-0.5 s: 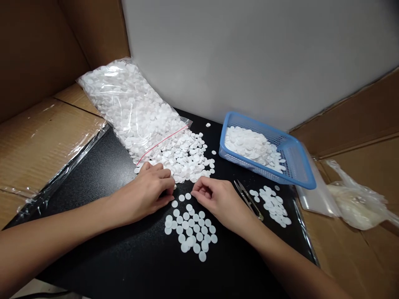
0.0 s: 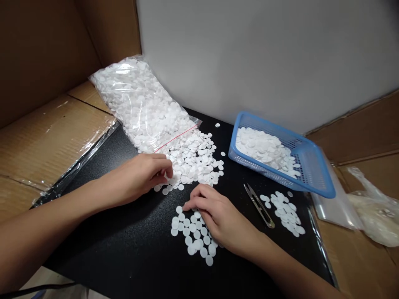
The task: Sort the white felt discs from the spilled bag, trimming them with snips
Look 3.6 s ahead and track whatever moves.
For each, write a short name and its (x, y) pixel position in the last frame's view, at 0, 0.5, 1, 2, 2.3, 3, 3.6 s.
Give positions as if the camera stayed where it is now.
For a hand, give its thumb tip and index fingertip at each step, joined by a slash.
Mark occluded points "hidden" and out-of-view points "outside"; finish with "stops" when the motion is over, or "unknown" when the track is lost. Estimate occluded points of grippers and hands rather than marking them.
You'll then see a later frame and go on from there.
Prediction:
metal thread snips: (259, 206) (256, 197) (253, 191) (261, 201) (239, 195) (234, 198) (232, 199)
white felt disc: hidden hidden (193, 209) (241, 191) (241, 191) (244, 197) (246, 198)
left hand: (166, 177)/(168, 181) (179, 207)/(180, 208) (203, 204)/(195, 206) (243, 191)/(244, 187) (246, 191)/(247, 184) (252, 198)/(251, 189) (256, 201)/(254, 188)
right hand: (201, 203)/(184, 211) (215, 187)/(211, 189) (248, 187)/(255, 190) (276, 198)/(258, 171) (262, 207)/(253, 180) (259, 210)/(248, 186) (261, 211)/(247, 188)

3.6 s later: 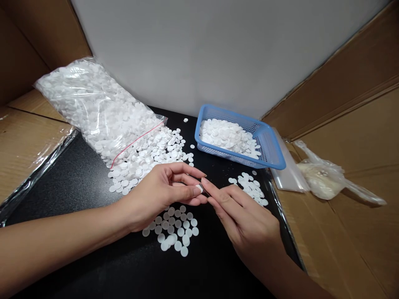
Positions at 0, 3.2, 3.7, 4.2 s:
metal thread snips: (205, 192) (224, 185) stops

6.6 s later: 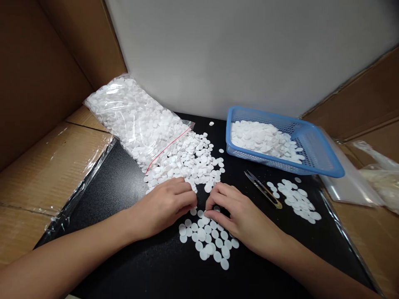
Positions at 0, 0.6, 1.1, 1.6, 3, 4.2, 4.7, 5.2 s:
left hand: (191, 203)/(190, 211) (185, 202)/(194, 204) (185, 192)/(188, 197) (192, 201)/(192, 203) (186, 186)/(192, 190) (197, 191)/(192, 195) (198, 202)/(198, 206) (183, 177)/(188, 181)
right hand: (207, 208)/(209, 214) (203, 203)/(202, 206) (207, 204)/(205, 211) (212, 190)/(208, 195) (218, 186)/(213, 192) (217, 186)/(216, 186) (218, 189)/(224, 196) (228, 189)/(244, 204)

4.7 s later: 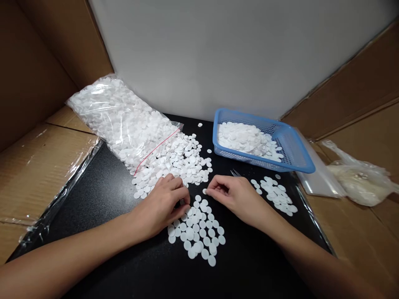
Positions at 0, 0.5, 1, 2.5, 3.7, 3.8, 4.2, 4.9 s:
left hand: (187, 204)/(187, 208) (172, 179)/(176, 183) (171, 188)/(178, 190) (179, 191)/(177, 195) (178, 190)/(174, 193) (179, 190)/(175, 192) (179, 187)/(174, 190) (180, 189)/(177, 193)
right hand: (206, 189)/(211, 197) (215, 190)/(230, 203) (204, 192)/(201, 197) (187, 187)/(189, 190) (193, 188)/(201, 195) (197, 182)/(199, 187) (200, 178)/(192, 179) (228, 181)/(232, 187)

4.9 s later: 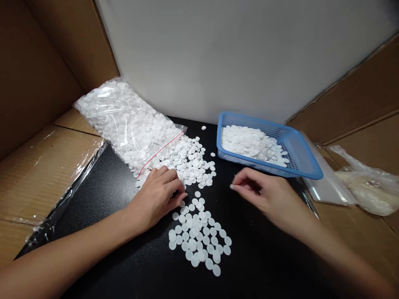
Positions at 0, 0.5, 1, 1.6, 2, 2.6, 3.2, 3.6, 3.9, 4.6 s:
left hand: (183, 192)/(180, 196) (165, 174)/(172, 174) (171, 182)/(175, 185) (180, 195)/(181, 192) (183, 188)/(185, 185) (185, 193)/(183, 196) (186, 188)/(185, 191) (187, 188)/(185, 192) (186, 194)/(184, 199) (184, 187)/(184, 191)
right hand: (232, 185)/(236, 191) (233, 193)/(223, 195) (205, 200)/(201, 198) (209, 183)/(205, 191) (204, 193)/(205, 200) (205, 183)/(206, 190) (205, 180)/(206, 188) (196, 192)/(200, 195) (217, 180)/(213, 186) (206, 185)/(207, 190)

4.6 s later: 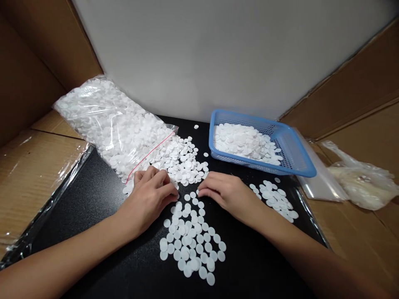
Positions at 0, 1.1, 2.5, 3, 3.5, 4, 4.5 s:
cluster of white felt discs: (192, 242) (192, 242) (197, 261) (193, 254) stops
left hand: (176, 193)/(176, 197) (171, 197)/(187, 194) (196, 252)/(205, 240) (174, 193)/(180, 193) (184, 206)/(194, 199) (190, 208)/(189, 204) (189, 211)/(191, 202)
right hand: (199, 190)/(200, 195) (243, 196)/(247, 202) (191, 188)/(189, 193) (206, 195)/(205, 200) (202, 195)/(198, 197) (202, 202)/(209, 209) (196, 203)/(197, 213)

